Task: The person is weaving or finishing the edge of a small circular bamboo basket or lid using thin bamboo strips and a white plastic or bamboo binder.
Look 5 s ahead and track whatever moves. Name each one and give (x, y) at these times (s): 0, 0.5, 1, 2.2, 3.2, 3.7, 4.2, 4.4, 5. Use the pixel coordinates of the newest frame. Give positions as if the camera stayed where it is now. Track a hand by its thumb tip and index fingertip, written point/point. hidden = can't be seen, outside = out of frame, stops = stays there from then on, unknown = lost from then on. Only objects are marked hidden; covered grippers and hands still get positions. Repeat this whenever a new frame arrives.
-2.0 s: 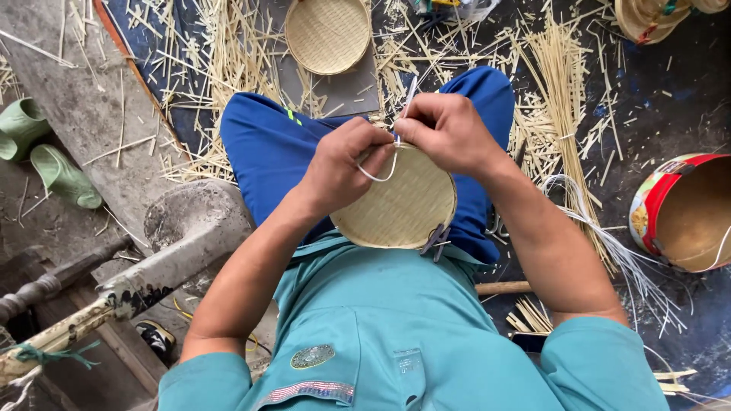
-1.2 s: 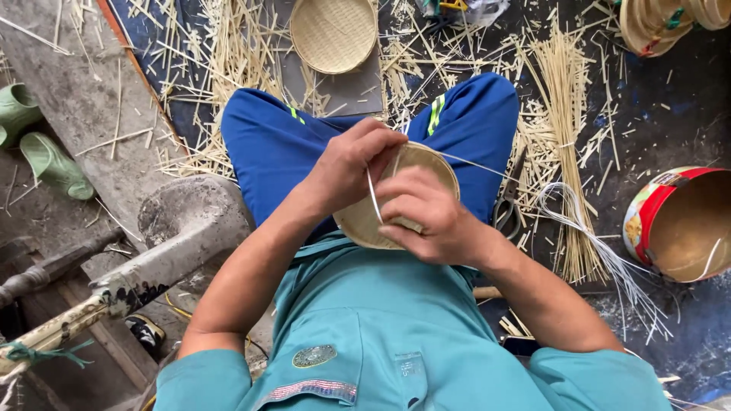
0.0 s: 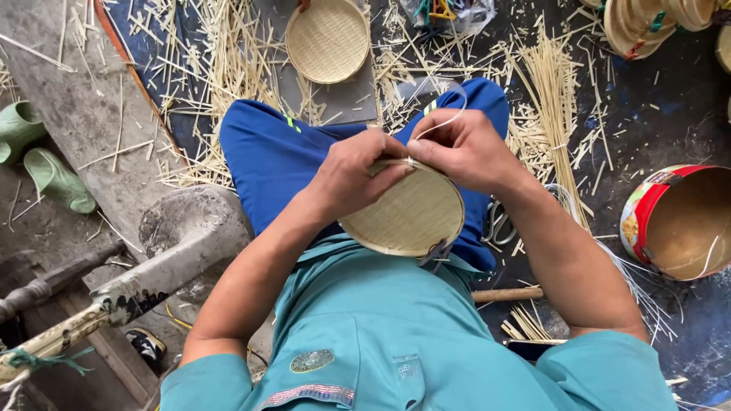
small round woven bamboo basket: (403, 208) (406, 208) (394, 208) (382, 192) stops
white binding strip: (453, 114) (433, 117) (447, 107) (355, 115) (365, 129) (361, 132) (362, 141) (363, 138) (378, 144)
purple clothespin: (436, 253) (436, 254) (433, 246) (438, 190) (438, 175) (438, 168) (436, 158) (437, 161) (437, 170)
left hand: (406, 171)/(400, 152) (412, 176)/(418, 162) (394, 166)/(394, 155) (355, 147)/(364, 137) (361, 145)/(371, 142) (348, 158)/(359, 148) (351, 174)/(365, 153) (351, 171)/(365, 150) (360, 155)/(372, 143)
right hand: (415, 147)/(417, 141) (427, 154)/(424, 161) (614, 65)/(621, 37) (417, 147)/(414, 142) (401, 144)/(407, 144) (369, 171)/(366, 165) (380, 159)/(373, 164) (378, 159)/(371, 163) (388, 146)/(384, 151)

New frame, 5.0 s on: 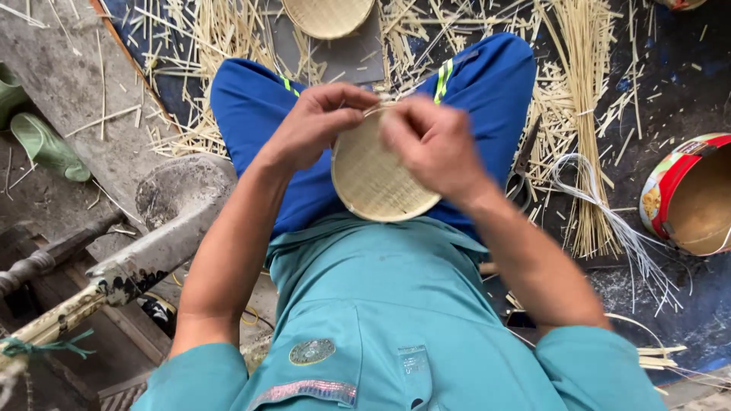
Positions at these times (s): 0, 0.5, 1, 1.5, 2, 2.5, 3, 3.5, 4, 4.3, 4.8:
white binding strip: (383, 103) (404, 93) (402, 84) (417, 63) (388, 67) (441, 35) (518, 57) (365, 48) (384, 50) (384, 48) (373, 37)
purple clothespin: (450, 134) (449, 142) (445, 141) (448, 143) (453, 142) (441, 128) (433, 118) (452, 130) (448, 134) stops
left hand: (361, 115)/(376, 101) (374, 113)/(384, 106) (374, 112)/(383, 103) (379, 107)/(378, 106) (381, 112)/(381, 110) (366, 106)/(365, 104) (358, 107)/(358, 106) (375, 110)/(367, 82) (375, 109)/(375, 108) stops
right hand: (394, 106)/(389, 112) (408, 107)/(419, 101) (400, 107)/(394, 104) (398, 108)/(402, 110) (386, 69)/(354, 35) outside (651, 45)/(647, 42) outside/(472, 10) (377, 29)/(386, 42) (379, 25)/(385, 44) (371, 66)/(381, 82)

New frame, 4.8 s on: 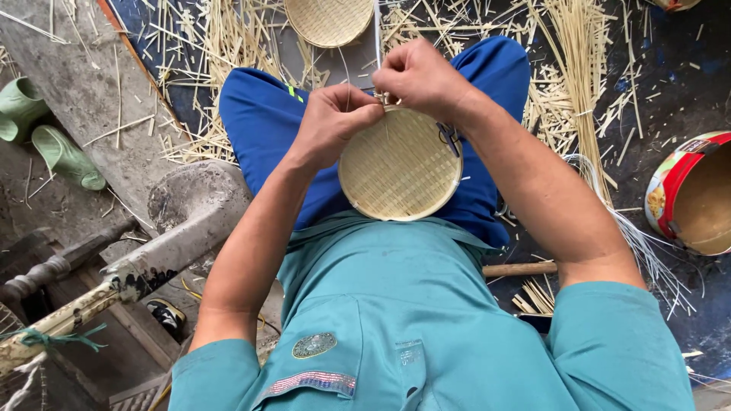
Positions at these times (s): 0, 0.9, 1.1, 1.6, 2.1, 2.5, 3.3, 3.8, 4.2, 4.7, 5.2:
small round woven bamboo basket: (401, 162) (402, 163) (402, 163) (405, 168) (409, 168) (408, 168) (392, 156) (390, 170) (390, 163) stops
white binding strip: (378, 46) (381, 133) (380, 155) (390, 98) (411, 99) (399, 127) (379, 143) (379, 79) (355, 112) (364, 127) (373, 127)
purple clothespin: (450, 138) (449, 126) (452, 131) (459, 145) (463, 145) (464, 148) (432, 109) (456, 168) (455, 153) hidden hidden
left hand: (380, 111)/(380, 109) (376, 114)/(382, 106) (380, 114)/(384, 101) (384, 122)/(389, 104) (388, 125)/(393, 105) (386, 127)/(392, 114) (355, 110)/(358, 99) (394, 124)/(379, 110) (389, 122)/(383, 72) (377, 105)/(377, 98) (383, 108)/(380, 102)
right hand: (376, 73)/(386, 88) (465, 285)/(475, 275) (454, 208)/(451, 207) (395, 57)/(401, 53) (394, 59)/(398, 58) (395, 89)/(395, 86) (413, 188)/(416, 178) (389, 43)/(394, 36) (425, 74)/(407, 67) (385, 119)/(392, 110) (389, 129)/(394, 126)

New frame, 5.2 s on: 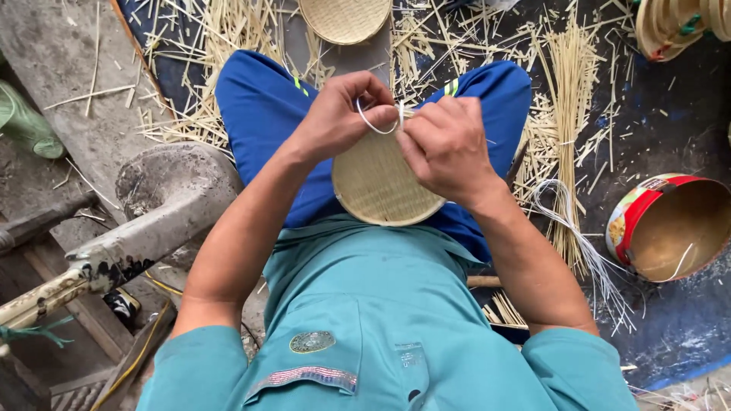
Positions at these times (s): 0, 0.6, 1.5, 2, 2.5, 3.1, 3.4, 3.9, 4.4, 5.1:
small round woven bamboo basket: (389, 170) (395, 169) (396, 171) (397, 169) (397, 173) (397, 177) (413, 184) (419, 192) (413, 190) (392, 171)
white binding strip: (383, 131) (397, 127) (400, 104) (383, 135) (381, 155) (395, 154) (425, 104) (437, 118) (474, 103) (456, 119)
purple clothespin: hidden hidden hidden hidden (458, 163) (466, 184) (470, 194) (469, 215) (468, 200) (431, 134)
left hand: (394, 113)/(391, 106) (397, 116)/(397, 112) (399, 114)/(399, 108) (387, 120)/(404, 106) (396, 120)/(401, 112) (403, 126)/(404, 113) (412, 144)/(406, 118) (426, 155)/(430, 142) (415, 147)/(418, 133) (366, 125)/(380, 103)
right hand: (402, 136)/(407, 134) (432, 118)/(424, 110) (404, 114)/(408, 109) (399, 111)/(412, 108) (380, 189)/(385, 190) (430, 118)/(426, 110) (425, 114)/(423, 107) (450, 134)/(446, 143) (549, 77)/(570, 42) (466, 114)/(454, 110)

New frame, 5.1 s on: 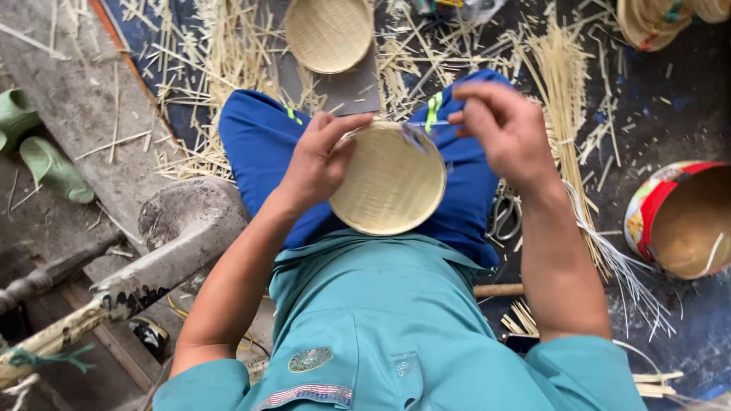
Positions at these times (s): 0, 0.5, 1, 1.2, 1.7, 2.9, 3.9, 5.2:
small round woven bamboo basket: (386, 178) (372, 184) (377, 185) (378, 185) (372, 185) (380, 177) (378, 179) (365, 180)
white binding strip: (440, 122) (468, 123) (478, 118) (420, 118) (413, 107) (423, 112) (422, 106) (419, 106)
purple clothespin: (418, 139) (384, 135) (380, 141) (395, 95) hidden hidden hidden hidden
left hand: (357, 139)/(367, 117) (368, 127)/(366, 132) (368, 133)/(371, 133) (370, 131)/(369, 131) (359, 133)/(354, 134) (353, 132)/(363, 126) (353, 134)/(357, 133) (354, 134)/(356, 133)
right hand: (448, 115)/(437, 114) (397, 148)/(395, 118) (388, 153)/(388, 128) (392, 111)/(398, 76) (408, 123)/(402, 113) (391, 113)/(401, 104) (385, 125)/(397, 133) (380, 137)/(376, 127)

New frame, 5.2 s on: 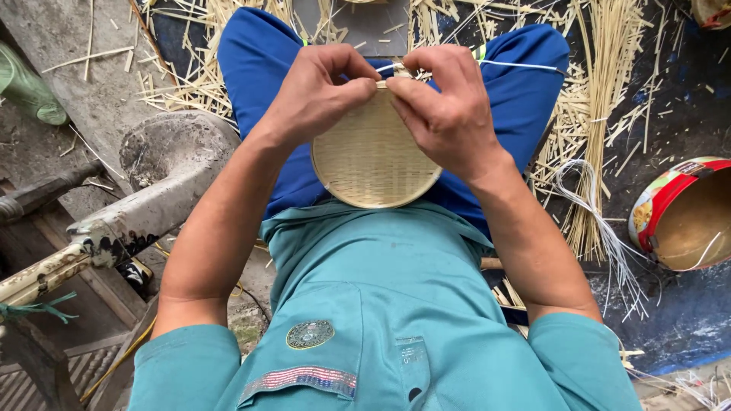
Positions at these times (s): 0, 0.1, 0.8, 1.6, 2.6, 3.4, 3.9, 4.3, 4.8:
small round woven bamboo basket: (377, 144) (380, 146) (380, 145) (381, 145) (379, 148) (397, 143) (404, 145) (411, 145) (417, 145)
white binding strip: (457, 63) (454, 65) (466, 66) (467, 69) (462, 71) (431, 61) (424, 57) (372, 66) (376, 63)
left hand: (371, 85)/(372, 84) (374, 87)/(378, 85) (377, 83)/(386, 81) (373, 85)/(383, 79) (368, 91)/(373, 86) (370, 99)/(378, 89) (375, 103)/(383, 91) (383, 106)/(393, 92) (392, 105)/(399, 94)
right hand: (403, 95)/(402, 82) (398, 92)/(398, 79) (416, 88)/(408, 72) (410, 92)/(410, 66) (407, 102)/(410, 92) (404, 104)/(393, 98) (405, 101)/(391, 104) (409, 107)/(401, 108) (410, 107)/(406, 107)

